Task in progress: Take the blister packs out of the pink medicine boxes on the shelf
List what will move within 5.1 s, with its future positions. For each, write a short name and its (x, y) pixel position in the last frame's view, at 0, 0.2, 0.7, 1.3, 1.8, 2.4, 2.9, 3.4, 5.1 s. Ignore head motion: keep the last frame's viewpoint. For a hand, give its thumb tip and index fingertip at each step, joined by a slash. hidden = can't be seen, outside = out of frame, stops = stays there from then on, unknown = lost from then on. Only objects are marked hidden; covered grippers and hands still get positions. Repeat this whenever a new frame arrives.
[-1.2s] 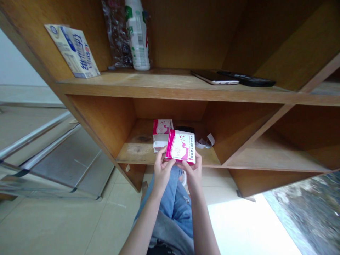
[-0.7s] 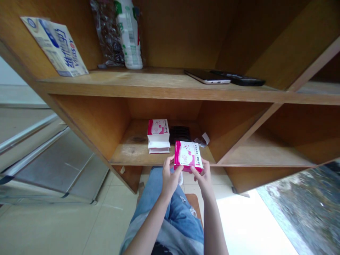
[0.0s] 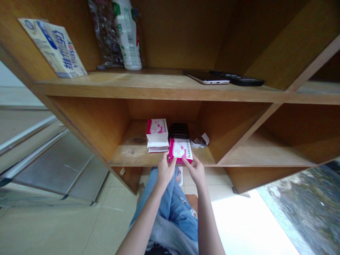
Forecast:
pink and white medicine box: (180, 150) (180, 149) (181, 150) (180, 150) (181, 151) (180, 151) (180, 150) (183, 152) (156, 119)
blister pack of brown vials: hidden hidden hidden hidden hidden hidden hidden (187, 169) (180, 153)
left hand: (175, 157)/(172, 152) (174, 156)/(172, 151) (175, 161)/(172, 149) (175, 165)/(170, 149) (172, 164)/(170, 154) (165, 161)/(165, 158) (173, 151)/(173, 151) (176, 160)/(174, 153) (148, 116)/(148, 120)
right hand: (184, 159)/(187, 153) (184, 157)/(188, 152) (184, 162)/(186, 152) (183, 168)/(189, 156) (186, 164)/(190, 159) (195, 164)/(196, 167) (180, 167)/(176, 166) (186, 165)/(178, 166) (183, 159)/(179, 153)

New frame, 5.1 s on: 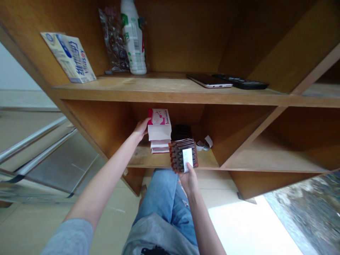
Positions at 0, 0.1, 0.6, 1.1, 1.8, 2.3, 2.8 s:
blister pack of brown vials: (183, 155) (185, 150) (176, 144) (185, 147) (186, 127) (182, 129) (185, 128)
white paper slip: (188, 159) (190, 153) (180, 146) (189, 149) (189, 127) (187, 129) hidden
left hand: (152, 118)/(152, 122) (153, 119)/(153, 123) (151, 119)/(152, 123) (145, 115)/(145, 116) (182, 136)/(183, 127) (178, 133)/(178, 129) (185, 136)/(188, 131)
right hand: (185, 161)/(182, 155) (188, 155)/(185, 150) (178, 148)/(175, 146) (186, 152)/(183, 149) (187, 126)/(187, 127) (187, 127)/(185, 127) unknown

